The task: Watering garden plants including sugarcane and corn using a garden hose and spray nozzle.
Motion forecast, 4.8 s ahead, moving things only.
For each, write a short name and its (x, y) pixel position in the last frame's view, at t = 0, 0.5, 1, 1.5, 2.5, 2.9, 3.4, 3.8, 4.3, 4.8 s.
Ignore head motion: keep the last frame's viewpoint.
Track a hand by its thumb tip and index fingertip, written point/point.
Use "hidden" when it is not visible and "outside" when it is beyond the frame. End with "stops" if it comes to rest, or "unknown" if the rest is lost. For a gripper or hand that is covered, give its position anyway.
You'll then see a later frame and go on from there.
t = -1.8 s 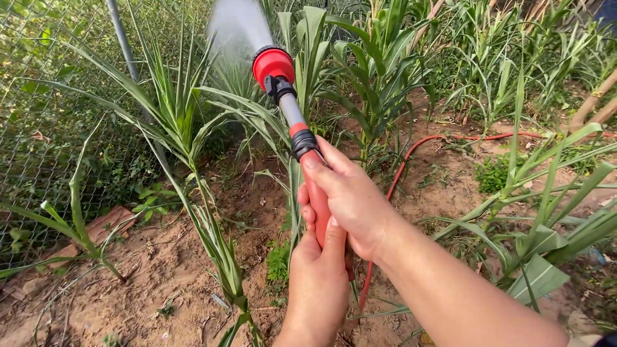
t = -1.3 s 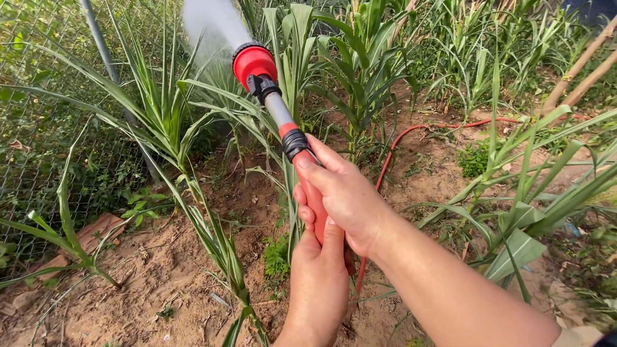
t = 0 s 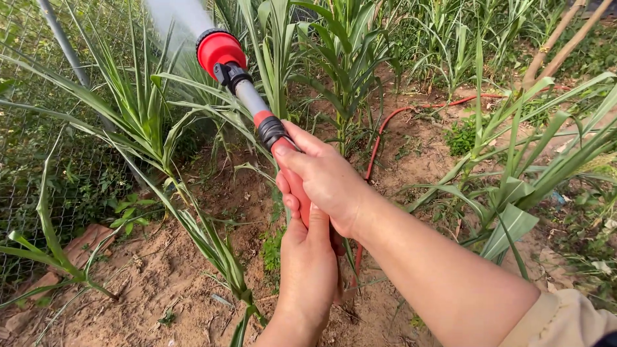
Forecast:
red and grey garden hose spray wand: (265, 121) (262, 106) (274, 102) (308, 98) (310, 101) (312, 103) (311, 102) (306, 77) (298, 86) (317, 87)
left hand: (319, 198)/(334, 185) (313, 176)/(333, 178) (322, 168)/(336, 166) (347, 161)/(364, 182) (349, 166)/(368, 186) (351, 168)/(368, 188) (346, 169)/(363, 191) (345, 150)/(359, 170) (346, 157)/(361, 170) (356, 160)/(372, 182)
right hand: (277, 147)/(278, 119) (273, 130)/(260, 108) (287, 120)/(278, 103) (320, 115)/(315, 100) (322, 118)/(312, 107) (324, 120)/(313, 110) (322, 120)/(320, 104) (317, 95)/(310, 81) (312, 106)/(301, 92) (328, 105)/(322, 88)

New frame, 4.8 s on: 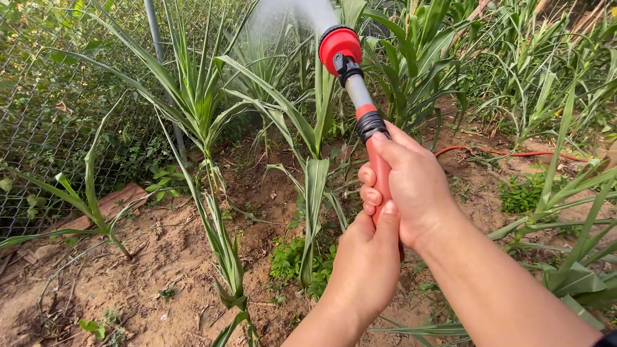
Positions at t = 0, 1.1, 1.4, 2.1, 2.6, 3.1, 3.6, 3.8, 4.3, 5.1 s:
red and grey garden hose spray wand: (367, 115) (359, 143) (357, 152) (354, 153) (354, 156) (350, 158) (318, 180) (312, 185) (296, 199) (292, 214)
left hand: (389, 204)/(401, 231) (385, 224)/(397, 259) (385, 229)/(394, 258) (382, 232)/(391, 259) (380, 237)/(391, 264) (377, 239)/(389, 268) (356, 263)/(372, 272) (351, 268)/(369, 277) (343, 287)/(366, 298) (340, 303)/(363, 309)
right hand: (374, 138)/(372, 116) (365, 166)/(358, 149) (364, 173)/(356, 158) (360, 174)/(352, 159) (360, 178)/(351, 165) (356, 180)/(348, 169) (329, 206)/(322, 180) (322, 210)/(314, 185) (306, 229)/(312, 195) (300, 246)/(304, 210)

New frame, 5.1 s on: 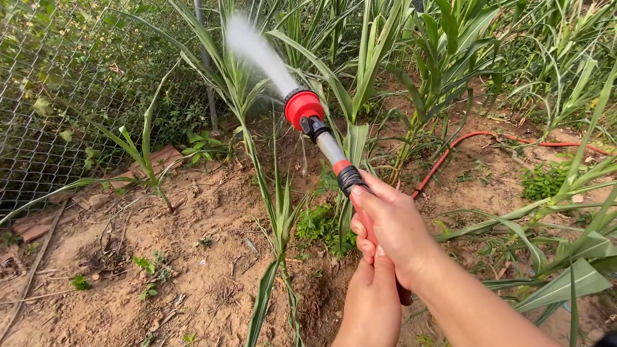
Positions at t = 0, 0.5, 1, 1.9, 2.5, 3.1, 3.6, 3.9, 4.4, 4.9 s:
red and grey garden hose spray wand: (343, 169) (339, 187) (335, 196) (340, 210) (327, 220) (309, 235) (334, 202) (353, 185) (349, 174) (346, 169)
left hand: (381, 245)/(397, 255) (378, 256)/(387, 256) (376, 260)/(397, 280) (381, 269)/(410, 302) (363, 284)/(389, 300) (340, 305)/(341, 304) (366, 256)/(385, 283) (383, 225)/(403, 245) (384, 206)/(399, 222) (378, 200)/(394, 220)
right hand: (355, 192)/(353, 166) (350, 207)/(345, 186) (348, 214)/(348, 195) (353, 227)/(344, 212) (338, 237)/(322, 229) (318, 256)/(312, 232) (346, 215)/(339, 204) (361, 192)/(363, 201) (355, 179)/(359, 187) (352, 173)/(356, 182)

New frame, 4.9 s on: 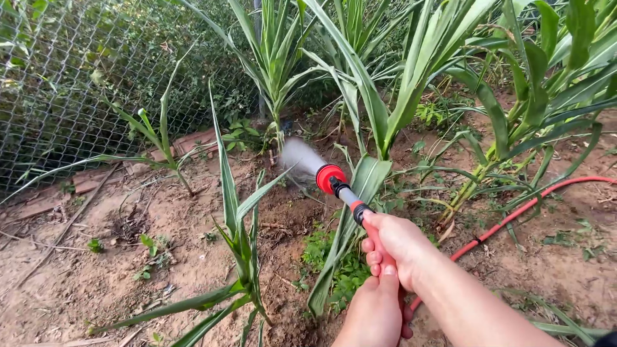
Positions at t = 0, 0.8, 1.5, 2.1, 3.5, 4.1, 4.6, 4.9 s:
red and grey garden hose spray wand: (358, 207) (360, 156) (368, 136) (371, 145) (365, 155) (359, 172) (349, 197) (347, 210)
left hand: (388, 262)/(405, 296) (395, 235)/(403, 244) (402, 229)/(415, 236) (404, 236)/(415, 247) (399, 240)/(411, 252) (394, 248)/(407, 269) (377, 258)/(394, 288) (374, 260)/(390, 297)
right hand: (365, 214)/(367, 227) (371, 171)/(366, 176) (382, 153)/(380, 156) (382, 163)/(377, 161) (376, 173)/(373, 176) (368, 186)/(370, 196) (357, 206)/(358, 217) (354, 216)/(355, 229)

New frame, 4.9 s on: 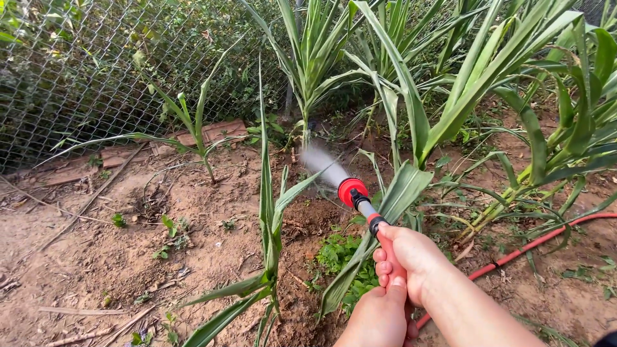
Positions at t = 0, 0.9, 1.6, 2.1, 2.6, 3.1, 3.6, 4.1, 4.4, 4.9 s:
red and grey garden hose spray wand: (374, 219) (378, 227) (397, 190) (415, 167) (409, 165) (408, 165) (405, 169) (409, 174) (409, 195) (395, 243)
left hand: (398, 272)/(411, 311) (403, 286)/(417, 324) (415, 276)/(416, 286) (432, 270)/(432, 285) (433, 269)/(436, 282) (430, 267)/(432, 279) (428, 269)/(429, 279) (431, 281)/(435, 291) (429, 310)/(430, 314) outside
right hand: (381, 225)/(380, 239) (387, 235)/(387, 249) (405, 209)/(399, 207) (424, 192)/(420, 188) (423, 189)/(419, 190) (418, 189)/(415, 191) (416, 191)/(410, 189) (420, 198)/(422, 209) (417, 221)/(415, 228) (394, 293)/(390, 255)

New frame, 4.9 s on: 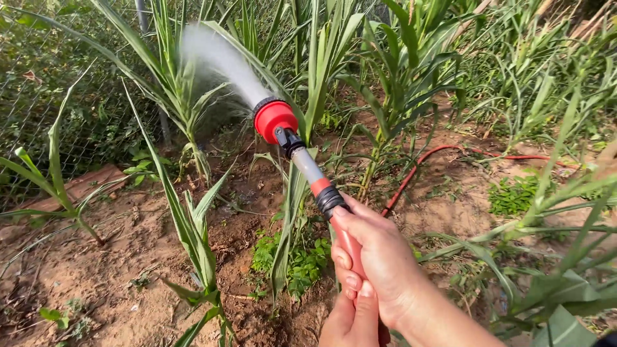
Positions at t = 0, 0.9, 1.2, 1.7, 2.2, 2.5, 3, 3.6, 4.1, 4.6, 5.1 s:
red and grey garden hose spray wand: (322, 188) (322, 240) (306, 244) (265, 224) (240, 188) (232, 179) (229, 174) (224, 170) (220, 167) stops
left hand: (368, 285)/(367, 277) outside outside/(359, 344) (320, 297)/(332, 309) (288, 233)/(319, 254) (278, 221)/(306, 243) (272, 218)/(301, 238) (266, 207)/(295, 234) (263, 205)/(290, 234) (262, 201)/(289, 231) (259, 201)/(287, 231)
right hand: (336, 213)/(323, 196) (332, 289)/(334, 239) (310, 294)/(316, 242) (272, 248)/(281, 221) (248, 198)/(252, 207) (239, 188)/(237, 193) (235, 183)/(231, 186) (228, 179)/(228, 183) (224, 175)/(223, 178) stops

